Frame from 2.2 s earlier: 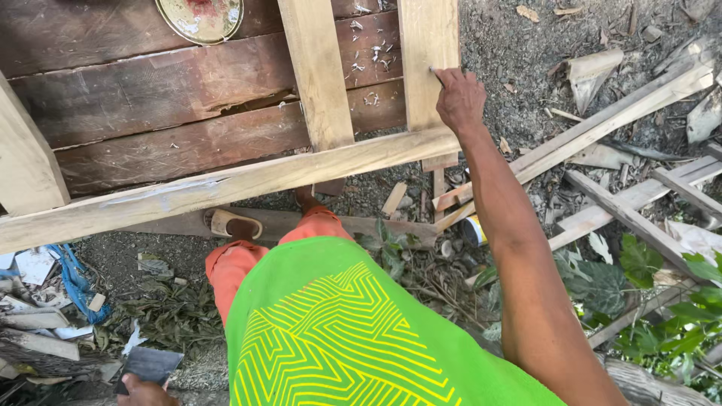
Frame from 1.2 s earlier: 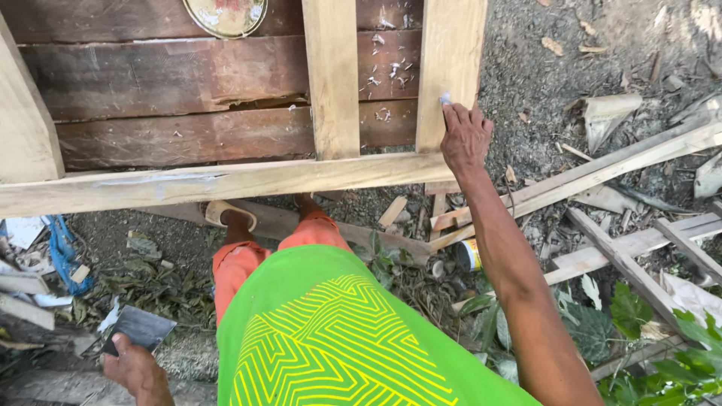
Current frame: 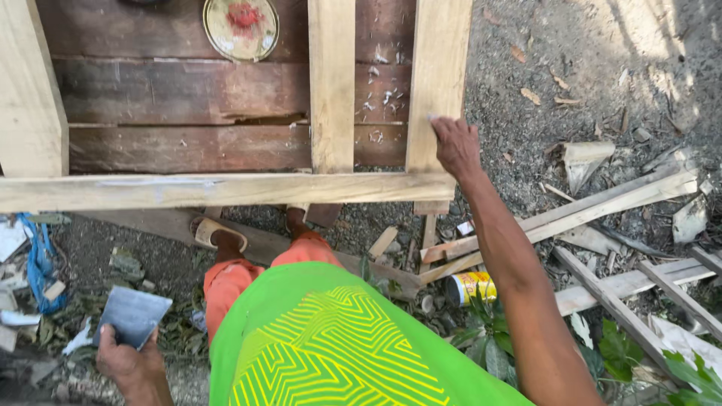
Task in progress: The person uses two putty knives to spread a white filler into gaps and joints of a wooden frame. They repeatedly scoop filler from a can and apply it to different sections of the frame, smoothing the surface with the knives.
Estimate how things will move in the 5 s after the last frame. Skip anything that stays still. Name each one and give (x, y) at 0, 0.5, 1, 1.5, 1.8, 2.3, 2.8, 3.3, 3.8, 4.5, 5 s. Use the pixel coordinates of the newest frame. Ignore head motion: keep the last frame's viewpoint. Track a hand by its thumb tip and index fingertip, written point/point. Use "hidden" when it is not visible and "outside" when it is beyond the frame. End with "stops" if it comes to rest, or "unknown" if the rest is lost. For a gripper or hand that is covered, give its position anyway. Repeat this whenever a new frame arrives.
dark steel putty knife blade: (133, 316) (144, 304) (205, 263) (259, 223) (216, 239) (245, 241) (258, 266) (225, 292) (237, 275) (266, 281) (287, 310)
dark greenish putty knife blade: hidden hidden hidden hidden (329, 238) (305, 247) (304, 256) (321, 267) (299, 263) (350, 252) (344, 259)
left hand: (103, 329)/(114, 314) (114, 316)/(124, 297) (187, 263)/(191, 249) (251, 215)/(254, 200) (203, 238)/(202, 210) (225, 253)/(229, 224) (274, 281)/(276, 243) (190, 319)/(230, 232) (219, 294)/(244, 246) (303, 319)/(265, 257) (282, 338)/(296, 279)
right hand: (439, 132)/(432, 121) (440, 134)/(435, 122) (413, 130)/(413, 118) (287, 253)/(282, 228) (331, 233)/(333, 221) (314, 236)/(320, 225) (299, 252)/(308, 240) (332, 255)/(338, 245) (315, 250)/(321, 241) (357, 243)/(366, 231) (331, 249)/(333, 234)

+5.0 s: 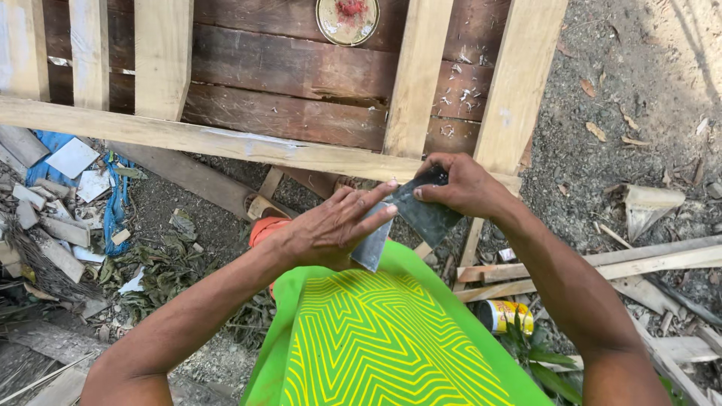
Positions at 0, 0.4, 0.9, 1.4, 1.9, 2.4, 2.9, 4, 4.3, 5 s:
dark steel putty knife blade: (373, 239) (372, 247) (373, 232) (344, 192) (361, 211) (363, 197) (386, 169) (378, 168) (376, 160) (403, 188)
dark greenish putty knife blade: (426, 208) (419, 226) (421, 232) (406, 201) (389, 205) (421, 171) (417, 145) (401, 169) (399, 203) (455, 147)
left hand: (360, 269)/(392, 206) (359, 261)/(393, 205) (371, 282)/(382, 193) (344, 185)/(340, 168) (379, 232)/(382, 200) (389, 209)/(360, 173) (418, 202)/(379, 145) (404, 209)/(361, 135) (403, 205)/(365, 127) (428, 214)/(390, 156)
right hand: (417, 195)/(419, 184) (409, 214)/(409, 204) (418, 222)/(418, 212) (411, 200)/(427, 185) (388, 205)/(395, 193) (444, 173)/(453, 164) (449, 170)/(447, 131) (411, 197)/(407, 166) (419, 196)/(406, 170) (469, 193)/(429, 162)

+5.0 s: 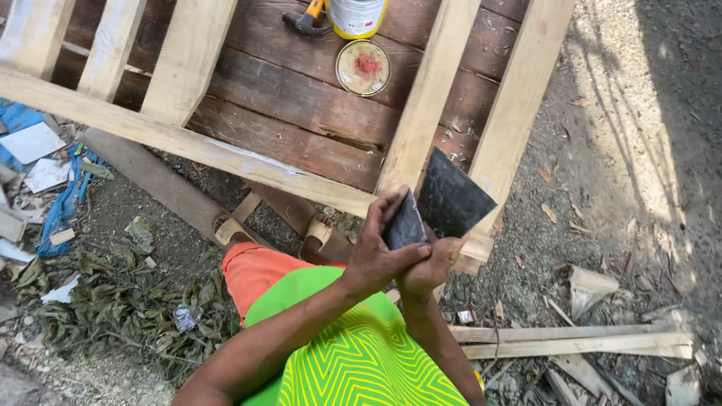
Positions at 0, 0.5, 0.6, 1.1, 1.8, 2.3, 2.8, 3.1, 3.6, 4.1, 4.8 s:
dark steel putty knife blade: (405, 223) (392, 208) (388, 201) (372, 211) (382, 240) (217, 206) (23, 197) outside (0, 264) (47, 263) outside
dark greenish putty knife blade: (452, 196) (424, 212) (421, 212) (451, 223) (469, 225) (322, 247) (111, 186) (172, 140) (273, 121) (265, 33) (26, 28)
left hand: (426, 251)/(396, 194) (416, 242)/(382, 170) (417, 244)/(381, 169) (404, 245)/(357, 175) (403, 298)/(378, 191) (261, 244)/(185, 158) (67, 244)/outside outside (12, 253)/(1, 260) (59, 247)/(44, 265) outside
right hand: (460, 239)/(426, 206) (440, 246)/(419, 234) (438, 241)/(416, 227) (472, 258)/(454, 245) (511, 214)/(493, 227) (319, 253)/(330, 234) (109, 229)/(80, 212) (164, 132)/(164, 115) (269, 115)/(271, 110) (264, 29)/(266, 27) (28, 20)/(31, 27)

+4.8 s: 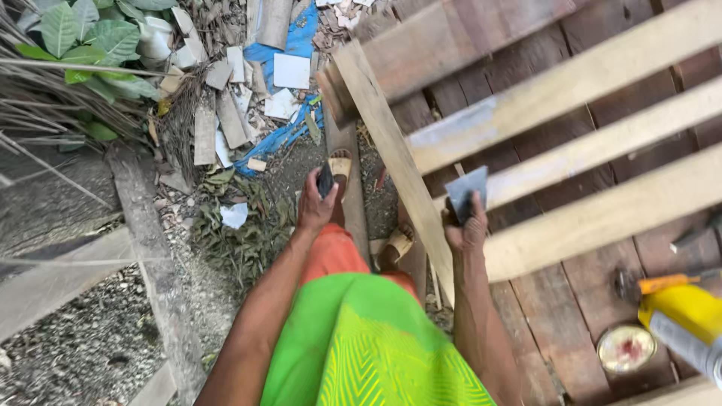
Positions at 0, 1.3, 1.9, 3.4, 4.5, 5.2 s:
dark steel putty knife blade: (325, 180) (330, 57) (308, 129) (294, 166) (283, 170) (369, 122)
dark greenish putty knife blade: (467, 192) (369, 51) (379, 60) (370, 70) (374, 67) (401, 63)
left hand: (335, 187)/(318, 171) (346, 75)/(315, 37) (323, 133)/(302, 114) (310, 173)/(289, 147) (306, 174)/(287, 153) (365, 142)/(379, 89)
right hand: (477, 194)/(470, 192) (367, 53)/(367, 42) (373, 64)/(377, 66) (376, 70)/(366, 68) (380, 76)/(376, 63) (395, 69)/(395, 68)

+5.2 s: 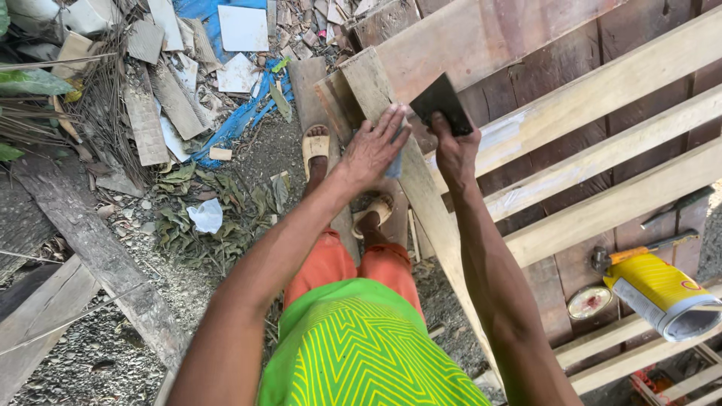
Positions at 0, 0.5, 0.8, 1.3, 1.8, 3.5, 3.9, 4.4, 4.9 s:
dark steel putty knife blade: (394, 161) (337, 196) (349, 217) (371, 205) (358, 139) (270, 196) (260, 248) (420, 263) (453, 338)
dark greenish putty knife blade: (441, 105) (423, 121) (424, 116) (409, 120) (409, 103) (265, 51) (349, 201) (418, 268) (466, 355)
left hand: (389, 182)/(406, 123) (337, 212)/(331, 160) (356, 236)/(342, 185) (377, 227)/(366, 167) (359, 164)/(351, 99) (292, 199)/(238, 171) (285, 243)/(256, 220) (418, 284)/(420, 222) (459, 356)/(459, 305)
right hand: (434, 113)/(431, 108) (419, 129)/(420, 121) (420, 123)/(418, 120) (405, 128)/(403, 122) (409, 109)/(408, 95) (272, 60)/(276, 46) (341, 214)/(344, 209) (404, 283)/(409, 259) (460, 368)/(466, 345)

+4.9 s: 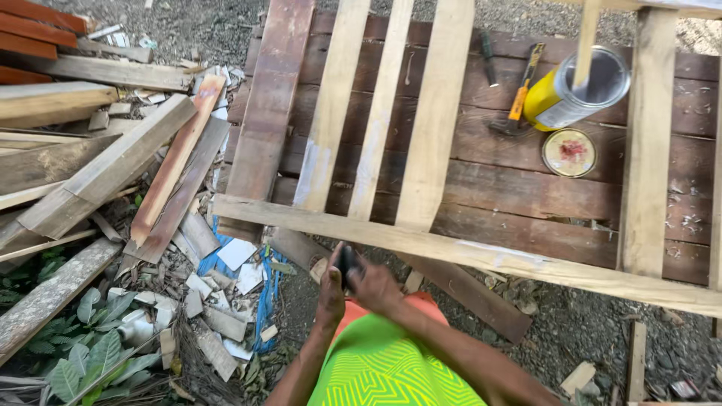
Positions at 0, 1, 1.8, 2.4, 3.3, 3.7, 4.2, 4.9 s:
dark steel putty knife blade: (342, 264) (468, 284) (702, 326) outside outside outside outside outside
dark greenish putty knife blade: (351, 264) (470, 299) outside outside outside outside outside outside
left hand: (329, 265)/(340, 245) (478, 269)/(479, 252) (716, 346)/(697, 302) outside outside outside outside outside
right hand: (348, 275)/(350, 259) (471, 290)/(471, 281) outside outside outside outside outside outside

